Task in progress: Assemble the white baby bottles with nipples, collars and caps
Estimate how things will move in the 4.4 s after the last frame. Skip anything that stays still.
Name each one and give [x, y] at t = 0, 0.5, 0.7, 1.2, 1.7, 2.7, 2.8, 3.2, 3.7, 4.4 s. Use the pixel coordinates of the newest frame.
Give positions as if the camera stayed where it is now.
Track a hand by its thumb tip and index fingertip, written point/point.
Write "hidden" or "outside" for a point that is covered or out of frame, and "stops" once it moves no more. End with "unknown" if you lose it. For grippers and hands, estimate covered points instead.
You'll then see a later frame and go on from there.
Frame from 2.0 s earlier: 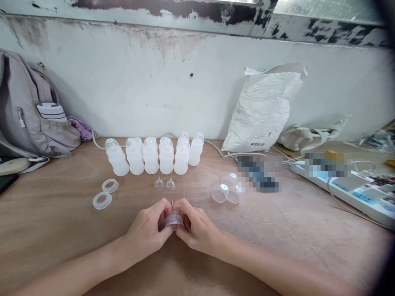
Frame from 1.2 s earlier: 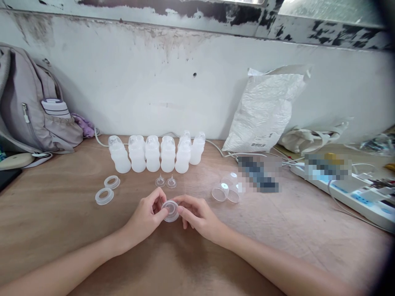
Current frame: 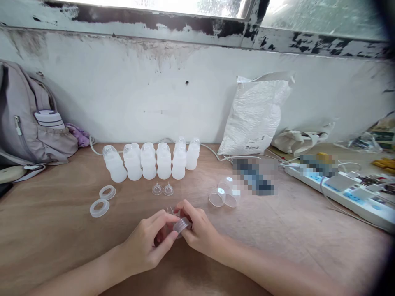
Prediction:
clear collar with nipple: [180, 224] [181, 224] [181, 222] [175, 210] [176, 216] [174, 213] [175, 213] [178, 215] [184, 201] [197, 196]
white baby bottle: hidden hidden hidden hidden hidden [161, 143] [161, 143] [163, 115] [157, 212] [182, 214]
left hand: [173, 233]/[180, 226] [176, 237]/[182, 229] [176, 231]/[180, 224] [166, 210]/[172, 210] [168, 215]/[173, 217] [164, 146]/[164, 144] [163, 146]/[164, 145] [161, 105]/[158, 105] [156, 191]/[157, 194] [183, 189]/[183, 196]
right hand: [184, 225]/[178, 218] [186, 226]/[178, 217] [184, 224]/[178, 214] [180, 218]/[176, 205] [179, 222]/[174, 208] [183, 224]/[176, 221] [183, 225]/[177, 221] [183, 222]/[181, 219] [183, 210]/[185, 191] [196, 205]/[196, 192]

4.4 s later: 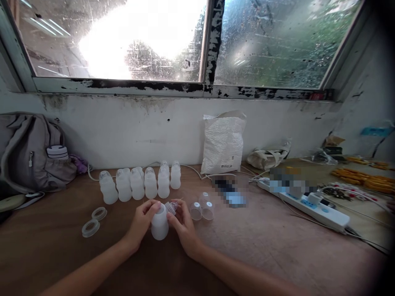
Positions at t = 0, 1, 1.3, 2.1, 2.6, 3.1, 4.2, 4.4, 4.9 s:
clear collar with nipple: [172, 207] [162, 205] [165, 208] [166, 206] [159, 200] [168, 213] [170, 221] [170, 225] [170, 228]
white baby bottle: [159, 223] [155, 233] [155, 239] [162, 238] [156, 228] [161, 245] [165, 265] [165, 249] [169, 252]
left hand: [160, 202]/[162, 209] [162, 243]/[166, 234] [158, 245]/[167, 235] [172, 241]/[171, 233] [167, 227]/[166, 221] [169, 248]/[170, 240] [169, 270]/[177, 260] [173, 265]/[176, 251] [177, 265]/[178, 253]
right hand: [169, 213]/[172, 204] [166, 210]/[162, 201] [168, 210]/[163, 202] [162, 211]/[161, 211] [170, 201]/[163, 200] [164, 213]/[159, 209] [156, 230]/[152, 219] [155, 230]/[153, 224] [155, 232]/[156, 225]

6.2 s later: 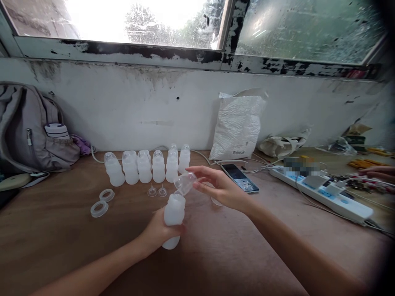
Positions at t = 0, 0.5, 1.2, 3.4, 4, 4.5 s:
clear collar with nipple: [177, 200] [182, 205] [183, 227] [190, 262] [189, 234] [164, 195]
white baby bottle: [173, 224] [174, 226] [160, 235] [166, 267] [172, 249] [150, 223]
clear dome cap: [185, 183] [186, 197] [190, 224] [197, 254] [194, 239] [158, 195]
left hand: [185, 228]/[181, 224] [186, 235]/[181, 223] [172, 251]/[176, 235] [165, 259]/[166, 260] [171, 274]/[171, 234] [155, 234]/[153, 212]
right hand: [195, 184]/[185, 170] [188, 194]/[180, 188] [180, 198]/[176, 217] [190, 219]/[190, 242] [188, 206]/[187, 218] [150, 206]/[151, 193]

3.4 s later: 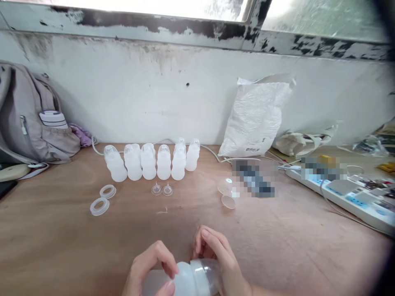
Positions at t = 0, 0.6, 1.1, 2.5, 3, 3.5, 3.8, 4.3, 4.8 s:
clear collar with nipple: [201, 278] [197, 242] [170, 197] hidden [165, 142] stops
white baby bottle: [173, 282] [179, 261] [153, 235] [166, 147] stops
clear dome cap: [211, 276] [206, 250] [167, 200] [166, 139] stops
translucent collar ring: [99, 206] [99, 206] [99, 206] [99, 206] [99, 206] [106, 203] [107, 202] [176, 203] [172, 210]
clear silicone nipple: [167, 189] [167, 189] [167, 189] [167, 189] [167, 189] [169, 190] [172, 206] [186, 200] [176, 210]
left hand: [173, 280]/[174, 280] [178, 292]/[179, 247] [160, 246]/[158, 217] [130, 205]/[135, 203] [131, 206]/[136, 204] [112, 206]/[112, 199] [110, 210]/[103, 202] [181, 213]/[182, 198] [179, 220]/[178, 203]
right hand: [201, 228]/[201, 255] [198, 212]/[197, 225] [157, 220]/[157, 200] [161, 143]/[164, 138] [159, 183]/[154, 181] [167, 196]/[167, 191] [178, 214]/[172, 205] [188, 201]/[184, 194] [180, 211]/[178, 211]

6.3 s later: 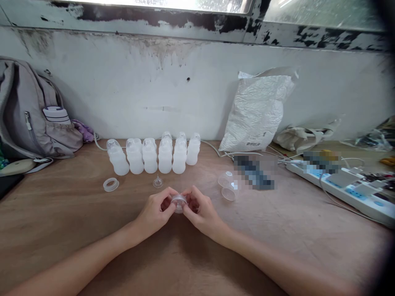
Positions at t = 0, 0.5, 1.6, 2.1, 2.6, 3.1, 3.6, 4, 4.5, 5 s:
translucent collar ring: [179, 202] [181, 203] [180, 201] [180, 203] [179, 204] [180, 209] [181, 207] [181, 208] [183, 211] [178, 210]
clear silicone nipple: [179, 205] [181, 205] [180, 203] [179, 197] [179, 195] [179, 200] [178, 198] [179, 201] [181, 203] [177, 203]
left hand: [177, 203]/[180, 202] [180, 205]/[181, 202] [176, 206]/[179, 197] [175, 207]/[174, 198] [171, 206]/[173, 203] [171, 210]/[173, 209] [174, 198]/[174, 199] [180, 202]/[180, 200] [181, 203]/[183, 201] [180, 199]/[180, 197]
right hand: [182, 205]/[182, 202] [185, 204]/[183, 201] [187, 207]/[182, 197] [186, 209]/[182, 201] [189, 208]/[186, 203] [186, 212]/[185, 209] [193, 207]/[186, 202] [190, 206]/[184, 204] [189, 206]/[188, 206] [188, 209]/[184, 208]

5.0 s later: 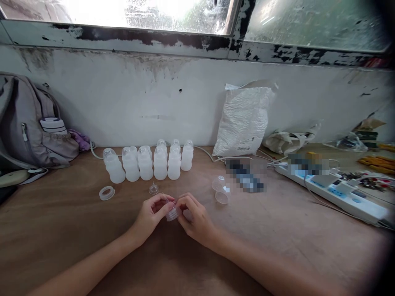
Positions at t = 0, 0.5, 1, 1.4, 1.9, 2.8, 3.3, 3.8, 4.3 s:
translucent collar ring: [172, 214] [172, 211] [170, 210] [170, 210] [169, 209] [194, 182] [197, 177] [185, 184] [186, 185]
clear silicone nipple: [172, 207] [172, 206] [170, 206] [169, 206] [168, 206] [199, 178] [203, 173] [188, 177] [189, 178]
white baby bottle: hidden hidden hidden [144, 147] [151, 123] [180, 200] [180, 200] [177, 209] [177, 209]
left hand: [174, 203]/[175, 202] [173, 209]/[176, 205] [147, 134]/[149, 133] [147, 148]/[148, 147] [144, 107]/[143, 108] [184, 183]/[187, 181] [190, 207]/[185, 188] [187, 207]/[187, 202] [186, 206]/[188, 202]
right hand: [182, 213]/[178, 212] [179, 214]/[179, 213] [178, 214]/[177, 214] [178, 212]/[177, 209] [174, 218]/[171, 194] [197, 182]/[193, 181] [198, 181]/[196, 172] [191, 185]/[181, 178] [190, 186]/[183, 183]

